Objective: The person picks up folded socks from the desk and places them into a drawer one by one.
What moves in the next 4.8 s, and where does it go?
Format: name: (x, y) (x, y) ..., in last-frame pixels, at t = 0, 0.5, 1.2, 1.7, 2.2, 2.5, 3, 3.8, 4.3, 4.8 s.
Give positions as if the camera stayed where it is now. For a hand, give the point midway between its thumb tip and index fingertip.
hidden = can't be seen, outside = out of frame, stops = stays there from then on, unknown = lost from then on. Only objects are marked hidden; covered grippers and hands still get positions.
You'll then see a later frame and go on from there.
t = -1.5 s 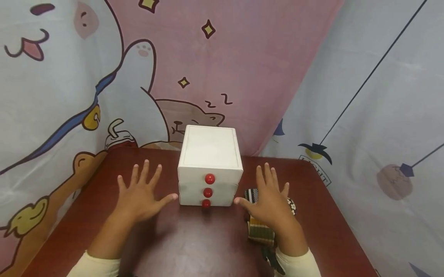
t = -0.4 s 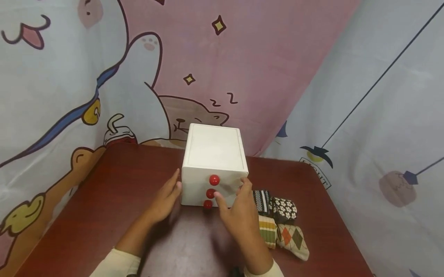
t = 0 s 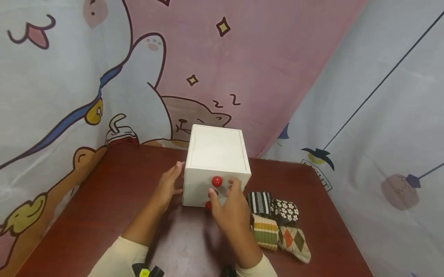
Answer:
white top drawer with red knob: (217, 178) (217, 179) (217, 185) (217, 196) (216, 207) stops
right hand: (225, 186) (220, 183) (220, 191) (220, 205) (220, 219) (220, 222) (221, 227) (243, 243) (265, 224) (264, 223)

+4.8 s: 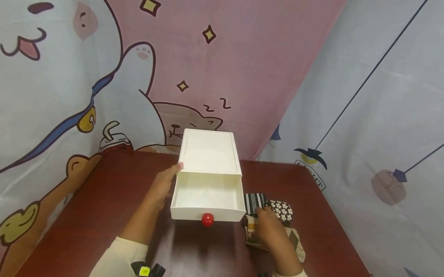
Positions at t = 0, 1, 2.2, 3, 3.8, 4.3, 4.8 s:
beige, yellow and green striped socks: (253, 232) (253, 235) (251, 239) (254, 219) (261, 188) (235, 181) (200, 181)
right hand: (257, 224) (259, 236) (254, 238) (255, 212) (268, 179) (240, 174) (201, 179)

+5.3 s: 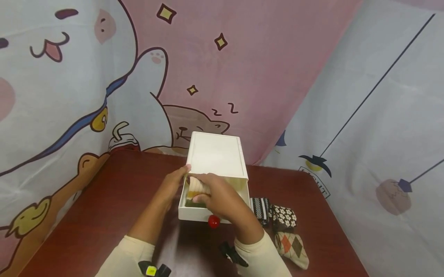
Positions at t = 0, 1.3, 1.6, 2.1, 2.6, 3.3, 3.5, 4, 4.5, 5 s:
right hand: (196, 192) (212, 194) (212, 200) (211, 199) (235, 187) (293, 192) (300, 198) (303, 226) (298, 237) (296, 243)

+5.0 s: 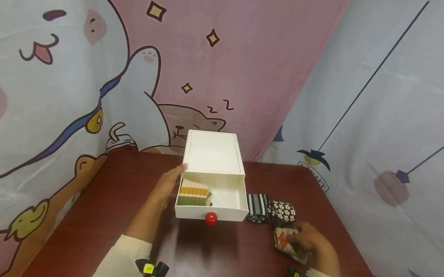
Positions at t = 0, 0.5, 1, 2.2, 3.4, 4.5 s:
beige argyle socks: (289, 243) (290, 244) (289, 219) (228, 182) (219, 197) (215, 192)
right hand: (294, 238) (295, 237) (294, 212) (237, 175) (228, 197) (235, 188)

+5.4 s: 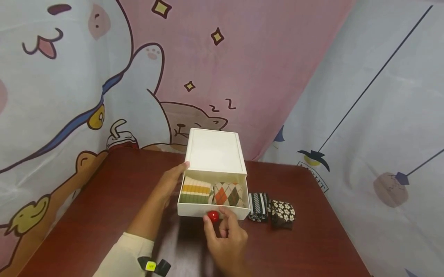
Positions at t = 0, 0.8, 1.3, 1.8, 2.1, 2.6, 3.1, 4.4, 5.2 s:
white top drawer with red knob: (214, 209) (213, 208) (214, 198) (214, 189) (214, 185) (214, 181) stops
right hand: (216, 214) (215, 215) (216, 203) (216, 193) (217, 189) (217, 183) (218, 182) (213, 195) (214, 202)

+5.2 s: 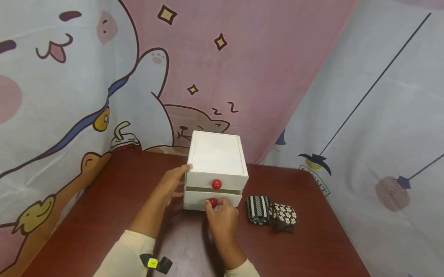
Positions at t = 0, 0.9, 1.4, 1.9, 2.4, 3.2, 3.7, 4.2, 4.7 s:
white middle drawer with red knob: (212, 199) (213, 211) (213, 218) (213, 224) (213, 228) stops
right hand: (216, 204) (215, 221) (214, 230) (215, 237) (215, 242) (226, 241) (247, 226) (264, 212) (269, 207)

